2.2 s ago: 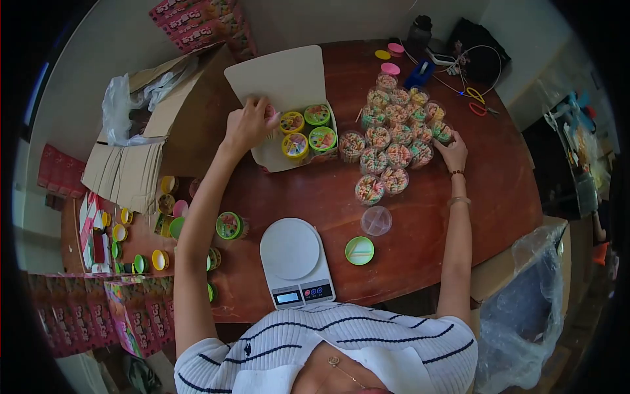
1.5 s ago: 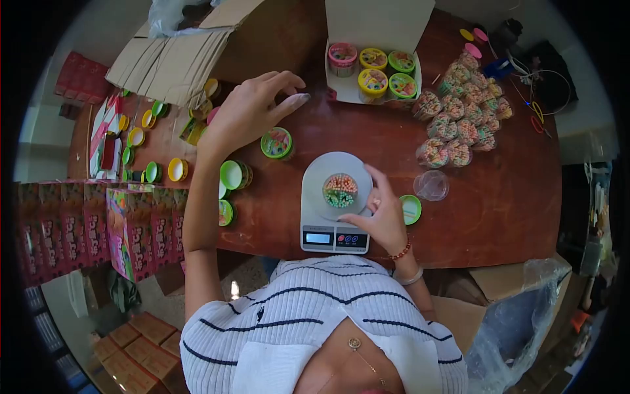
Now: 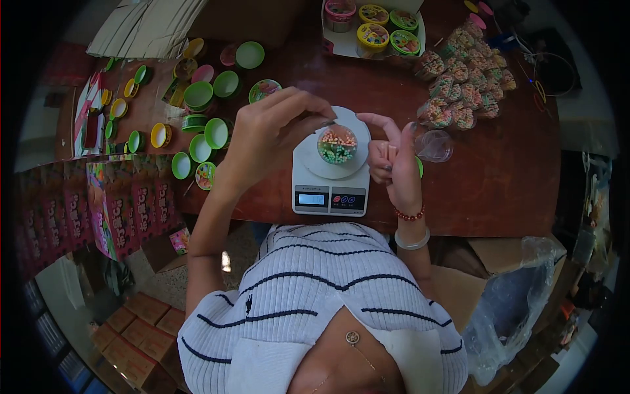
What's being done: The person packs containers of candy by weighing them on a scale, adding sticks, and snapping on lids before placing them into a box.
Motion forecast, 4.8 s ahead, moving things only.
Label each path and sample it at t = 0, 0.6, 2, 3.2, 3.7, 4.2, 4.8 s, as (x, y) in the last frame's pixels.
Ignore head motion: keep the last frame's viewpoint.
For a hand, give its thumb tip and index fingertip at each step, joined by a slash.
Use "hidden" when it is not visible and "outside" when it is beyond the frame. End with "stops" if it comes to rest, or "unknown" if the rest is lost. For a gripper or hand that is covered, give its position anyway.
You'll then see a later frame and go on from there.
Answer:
clear cup of orange and green candy sticks: (337, 145) (337, 145) (337, 145) (360, 147) (393, 148) (430, 133) (382, 6)
pink lid: hidden hidden hidden (349, 126) (414, 134) (441, 114) outside
small bunch of loose candy sticks: (390, 154) (411, 153) hidden hidden hidden hidden hidden
left hand: (327, 128)/(327, 115) (312, 151)/(323, 139) (208, 73)/(208, 58) (333, 130)/(339, 102) (366, 134)/(364, 101) (395, 134)/(386, 94) (370, 14)/(357, 4)
right hand: (412, 119)/(358, 121) (430, 128)/(383, 126) (405, 140)/(389, 133) (342, 171)/(361, 123) (389, 128)/(352, 127) (414, 145)/(395, 105) (456, 157)/(442, 156)

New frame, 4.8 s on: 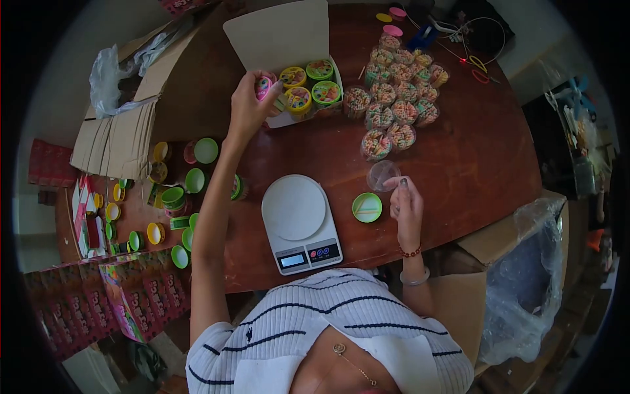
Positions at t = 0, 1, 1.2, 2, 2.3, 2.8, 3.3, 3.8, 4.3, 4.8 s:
clear cup of orange and green candy sticks: (268, 94) (234, 126) (234, 126) (234, 126) hidden hidden hidden hidden hidden hidden
pink lid: (264, 88) (224, 120) (224, 120) (224, 120) hidden hidden hidden hidden hidden hidden
pink printed candy box: (296, 87) (294, 89) (276, 106) (284, 105) (282, 115) (278, 114) (276, 111) stops
left hand: (280, 86)/(269, 80) (249, 96)/(251, 101) (243, 110)/(242, 112) (246, 113)/(231, 90) (242, 126)/(243, 110) (245, 139)/(240, 114) (246, 138)/(234, 128) (249, 141)/(235, 124) (266, 136)/(261, 97) (269, 136)/(266, 101)
right hand: (399, 180)/(387, 185) (333, 79)/(329, 53) (310, 96)/(313, 68) (315, 91)/(316, 62) (328, 93)/(316, 88) (326, 117)/(328, 81) (328, 113)/(318, 86) (329, 116)/(323, 94) (319, 115)/(298, 82) (315, 118)/(292, 94)

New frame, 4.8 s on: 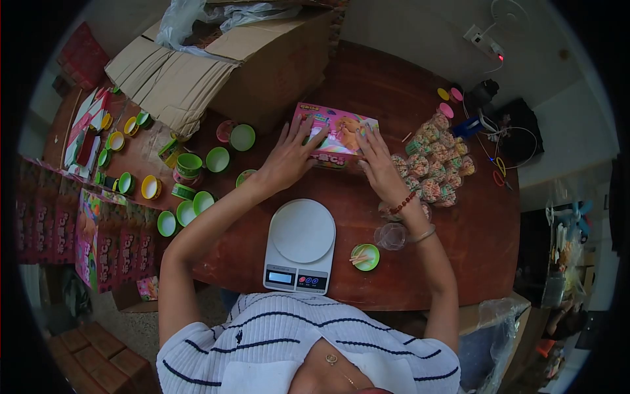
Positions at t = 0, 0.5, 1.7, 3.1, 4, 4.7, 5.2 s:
pink printed candy box: (335, 136) (335, 135) (335, 134) (79, 227) (87, 235) stops
clear cup of multicolored candy sticks: (397, 166) (397, 166) (397, 166) (397, 166) (397, 166) (397, 166) (310, 225)
left hand: (313, 158)/(329, 126) (315, 157)/(336, 129) (306, 157)/(313, 115) (100, 285)/(97, 266) (244, 206)/(246, 183) (321, 197)/(333, 179) (214, 185)/(214, 168)
right hand: (361, 163)/(355, 133) (371, 164)/(365, 146) (346, 170)/(369, 126) (86, 183)/(90, 197) (404, 247)/(427, 232) (397, 202)/(429, 179) (312, 239)/(314, 205)

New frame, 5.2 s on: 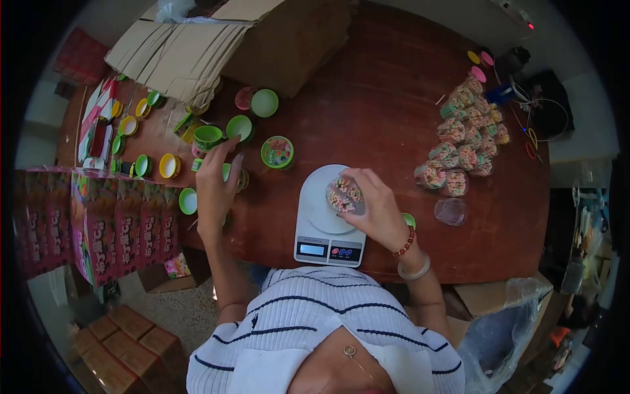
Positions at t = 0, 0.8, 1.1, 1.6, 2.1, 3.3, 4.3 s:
clear cup of multicolored candy sticks: (345, 194) (338, 199) (338, 199) (338, 199) hidden (341, 200) (333, 199)
small bunch of loose candy sticks: (394, 227) (394, 227) (394, 227) (391, 230) (384, 195) (369, 195) hidden
left hand: (236, 156)/(234, 138) (137, 109)/(139, 93) (214, 113)/(225, 95) (267, 36)/(285, 26) (371, 205)/(383, 186) (337, 218)/(345, 170) (326, 216)/(322, 165)
right hand: (347, 210)/(348, 173) (421, 221)/(429, 206) (398, 215)/(404, 199) (399, 230)/(397, 221) (381, 203)/(385, 193) (357, 199)/(360, 189) (364, 222)/(373, 205)

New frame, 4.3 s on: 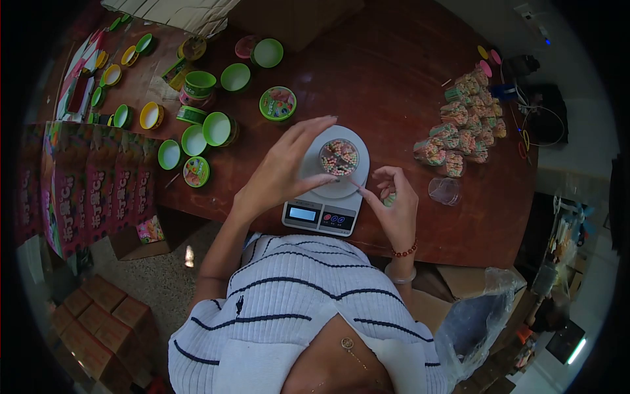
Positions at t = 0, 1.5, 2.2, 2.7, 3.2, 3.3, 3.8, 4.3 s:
left hand: (329, 177)/(334, 120) (261, 147)/(270, 125) (245, 137)/(254, 116) (244, 130)/(254, 109) (250, 131)/(261, 110) (245, 134)/(255, 114) (228, 140)/(234, 120) (231, 141)/(238, 122)
right hand: (364, 189)/(377, 172) (337, 162)/(331, 150) (396, 204)/(402, 194) (393, 199)/(398, 188) (396, 199)/(399, 194) (396, 199)/(398, 194) (396, 199)/(398, 194) (377, 185)/(379, 172)

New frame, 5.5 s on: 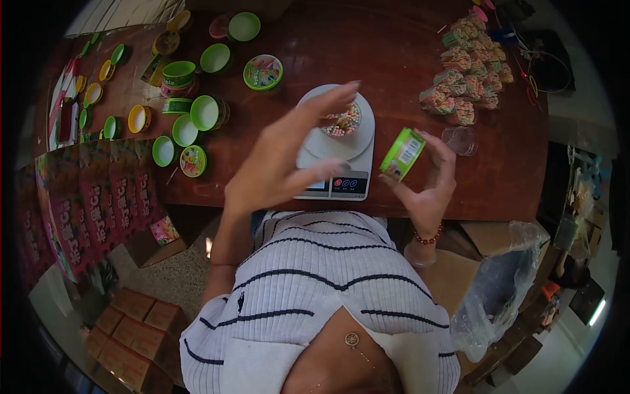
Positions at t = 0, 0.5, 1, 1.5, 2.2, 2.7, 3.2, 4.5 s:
clear cup of multicolored candy sticks: (341, 117) (334, 120) (367, 119) (378, 131) (370, 167) (290, 23) (284, 23) (284, 23)
green lid: (403, 155) (266, 104) (344, 102) (353, 122) (374, 172) (287, 18) (282, 17) (282, 17)
clear cup of multicolored candy sticks: (437, 100) (437, 100) (437, 100) (437, 100) (437, 100) (437, 100) (436, 102) (349, 124)
left hand: (339, 161)/(347, 94) (286, 113)/(263, 44) (351, 101)/(358, 68) (369, 135)/(358, 85) (383, 186)/(393, 143) (303, 29)/outside (180, 72)/(177, 53) (173, 46)/(149, 40)
right hand: (382, 172)/(419, 133) (318, 138)/(337, 91) (346, 132)/(373, 97) (410, 114)/(363, 93) (358, 125)/(343, 143) (435, 112)/(463, 85) (429, 113)/(452, 84) (349, 152)/(337, 86)

